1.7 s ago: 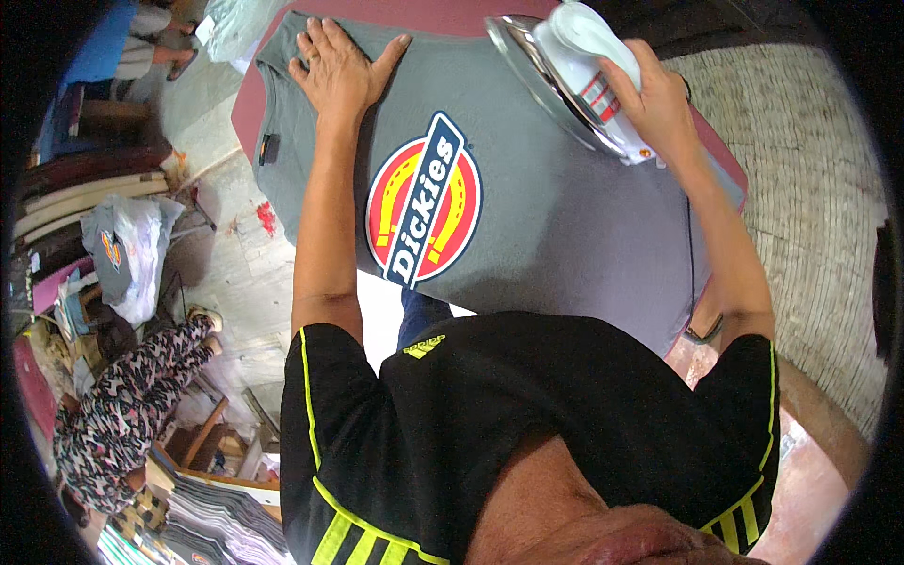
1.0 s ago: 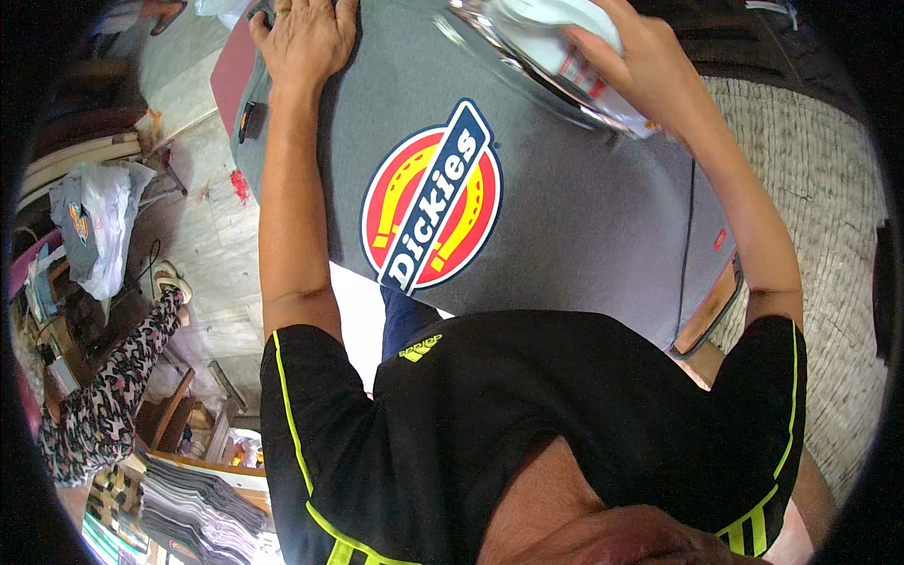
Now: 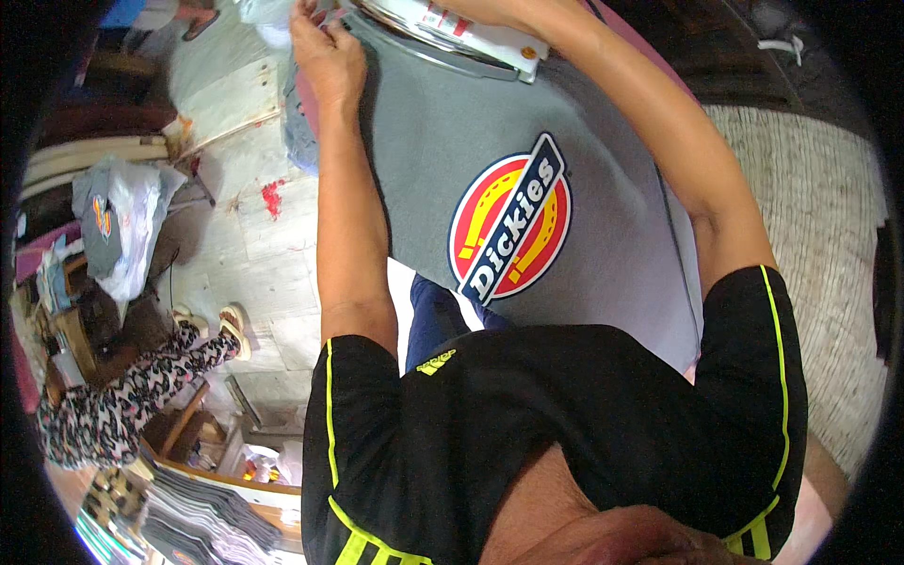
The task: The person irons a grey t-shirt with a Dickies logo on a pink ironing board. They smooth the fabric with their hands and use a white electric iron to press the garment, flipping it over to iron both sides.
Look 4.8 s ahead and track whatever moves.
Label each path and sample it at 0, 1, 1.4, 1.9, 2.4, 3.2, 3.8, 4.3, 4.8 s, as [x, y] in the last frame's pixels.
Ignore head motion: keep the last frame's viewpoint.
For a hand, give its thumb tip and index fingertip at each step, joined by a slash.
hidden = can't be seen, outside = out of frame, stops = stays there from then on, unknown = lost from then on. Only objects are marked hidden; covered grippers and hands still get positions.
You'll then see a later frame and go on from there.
white electric iron: [452, 32] [647, 204] [636, 171] [622, 131] [613, 107] [670, 256] [660, 244] [680, 311] [728, 252]
grey sleeveless Dickies t-shirt: [565, 191] [572, 237] [594, 270] [586, 247] [593, 251] [586, 236] [596, 273] [634, 270] [634, 276]
left hand: [339, 14]/[309, 1] [629, 369]/[640, 354] [539, 226]/[535, 210] [501, 59]/[504, 20] [472, 58]/[460, 11] [482, 47]/[463, 4] [625, 234]/[629, 175] [635, 271]/[648, 223] [623, 298]/[645, 251]
right hand: outside [683, 217]/[684, 195] [673, 182]/[677, 167] [667, 141]/[673, 119] [650, 100]/[663, 84] [715, 275]/[722, 272] [710, 257]/[699, 244] [723, 336]/[719, 331] [776, 267]/[774, 264]

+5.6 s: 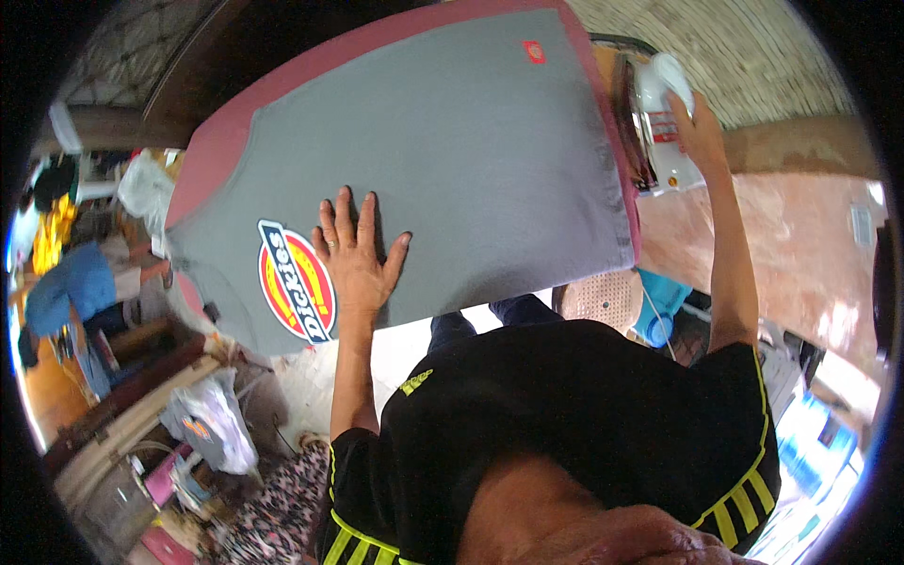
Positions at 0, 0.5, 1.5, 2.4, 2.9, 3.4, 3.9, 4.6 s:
grey sleeveless Dickies t-shirt: [417, 191] [397, 217] [355, 468] outside [382, 265] [400, 278] [397, 246] [370, 256]
left hand: [407, 240]/[376, 202] [474, 327]/[471, 322] [304, 470]/[284, 428] unknown
right hand: [667, 92]/[680, 90] [485, 39]/[476, 13] unknown

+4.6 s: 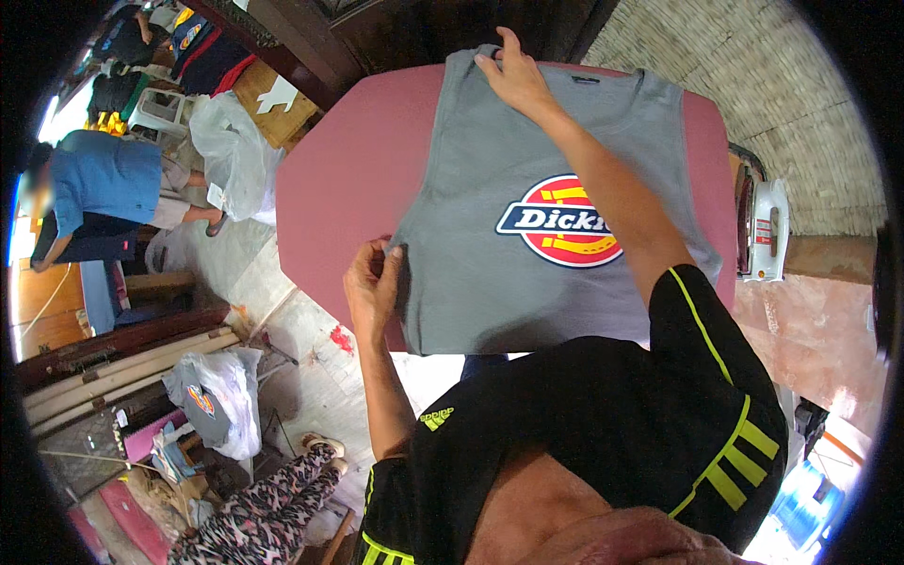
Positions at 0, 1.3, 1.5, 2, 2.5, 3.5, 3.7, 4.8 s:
grey sleeveless Dickies t-shirt: [551, 282] [542, 273] [557, 276] [572, 272] [556, 266] [648, 258] [658, 264] [672, 266]
left hand: [397, 250]/[392, 249] [425, 247]/[404, 216] [468, 240]/[441, 200] [641, 134]/[647, 117] [660, 86]/[664, 84] [667, 263]/[687, 237] [659, 258]/[681, 234] [665, 264]/[685, 238]
right hand: [480, 61]/[497, 34] [486, 63]/[487, 41] [615, 132]/[620, 107] [700, 276]/[711, 265] [705, 267]/[707, 264] [684, 266]/[697, 249] [683, 267]/[694, 256] [683, 267]/[692, 256]

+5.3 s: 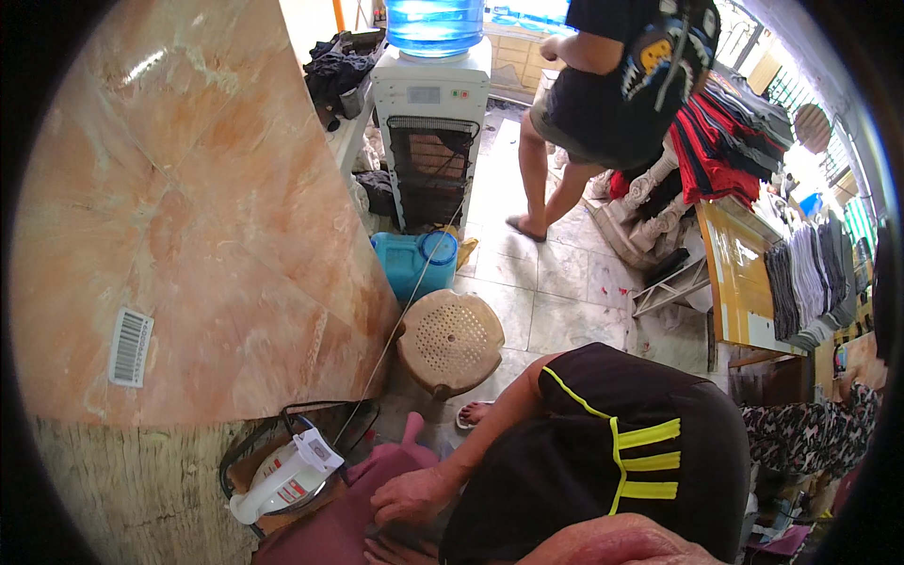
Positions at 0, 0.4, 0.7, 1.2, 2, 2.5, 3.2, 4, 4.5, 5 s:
grey sleeveless Dickies t-shirt: [412, 538] [439, 522] [420, 519] [422, 507] [435, 486] [430, 524] [435, 540] [430, 532] [416, 534] [440, 539]
left hand: [415, 535]/[378, 531] [409, 528]/[369, 530] [396, 531]/[360, 527] [411, 536]/[370, 534] [412, 538]/[371, 539] [406, 537]/[368, 534] [401, 530]/[363, 529] [414, 537]/[372, 536] stops
right hand: [401, 523]/[386, 523] [403, 520]/[373, 515] [423, 502]/[390, 497] [572, 371]/[564, 362] [566, 366]/[561, 363] [542, 353]/[533, 349] [437, 511]/[404, 508] [428, 527]/[375, 519] [431, 534]/[375, 523] [425, 535]/[376, 530]

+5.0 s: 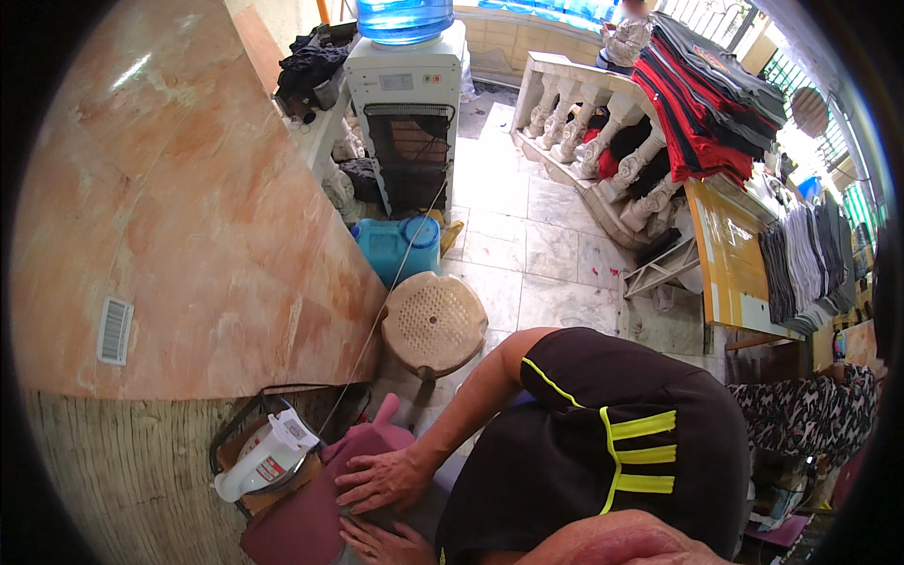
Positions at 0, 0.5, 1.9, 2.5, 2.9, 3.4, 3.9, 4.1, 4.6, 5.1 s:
grey sleeveless Dickies t-shirt: [417, 520] [415, 540] [470, 562] outside outside outside outside outside outside [473, 545]
left hand: [388, 521]/[350, 519] [386, 531]/[352, 552] outside outside outside outside outside stops
right hand: [403, 516]/[354, 509] [399, 513]/[353, 508] [372, 505]/[335, 519] outside outside outside [299, 559]/[287, 542] [304, 553]/[295, 538] [278, 547]/[272, 535] [318, 541]/[297, 535]

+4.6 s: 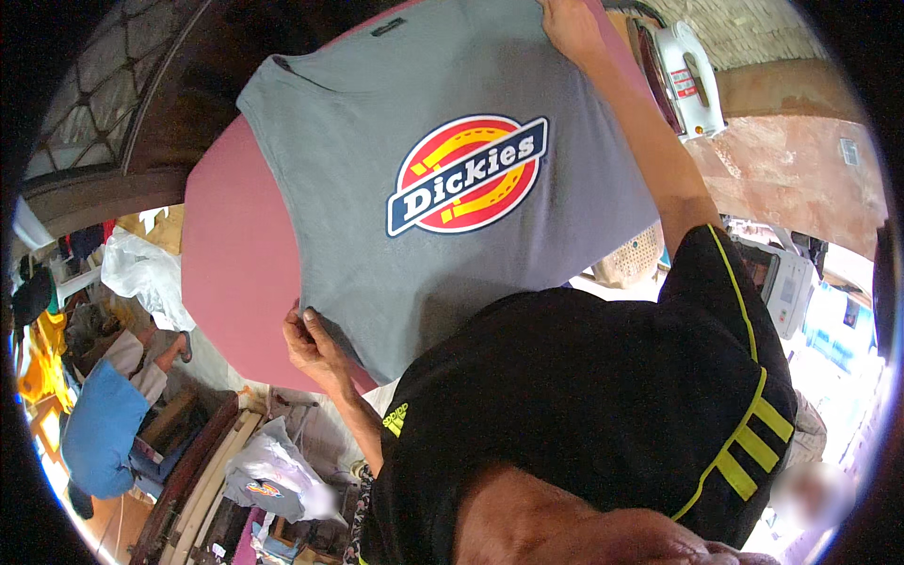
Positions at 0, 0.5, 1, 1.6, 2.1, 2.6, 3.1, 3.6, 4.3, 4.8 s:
grey sleeveless Dickies t-shirt: [477, 237] [470, 230] [480, 235] [476, 230] [459, 245] [454, 265] [466, 259] [484, 226] [563, 175] [579, 167]
left hand: [307, 311]/[301, 307] [305, 309]/[299, 303] [301, 306]/[295, 297] [375, 374]/[369, 381] [402, 372]/[402, 381] [376, 372]/[373, 380] [382, 368]/[378, 375] [373, 294]/[327, 286] [568, 119]/[566, 72] [576, 124]/[572, 77]
right hand: [541, 0]/[545, 2] [600, 69]/[601, 47] [643, 104]/[640, 96] [509, 112]/[494, 87] [304, 300]/[302, 289] [303, 306]/[299, 295] [305, 307]/[304, 296] [436, 215]/[416, 206] [582, 212]/[600, 180] [581, 215]/[614, 172]

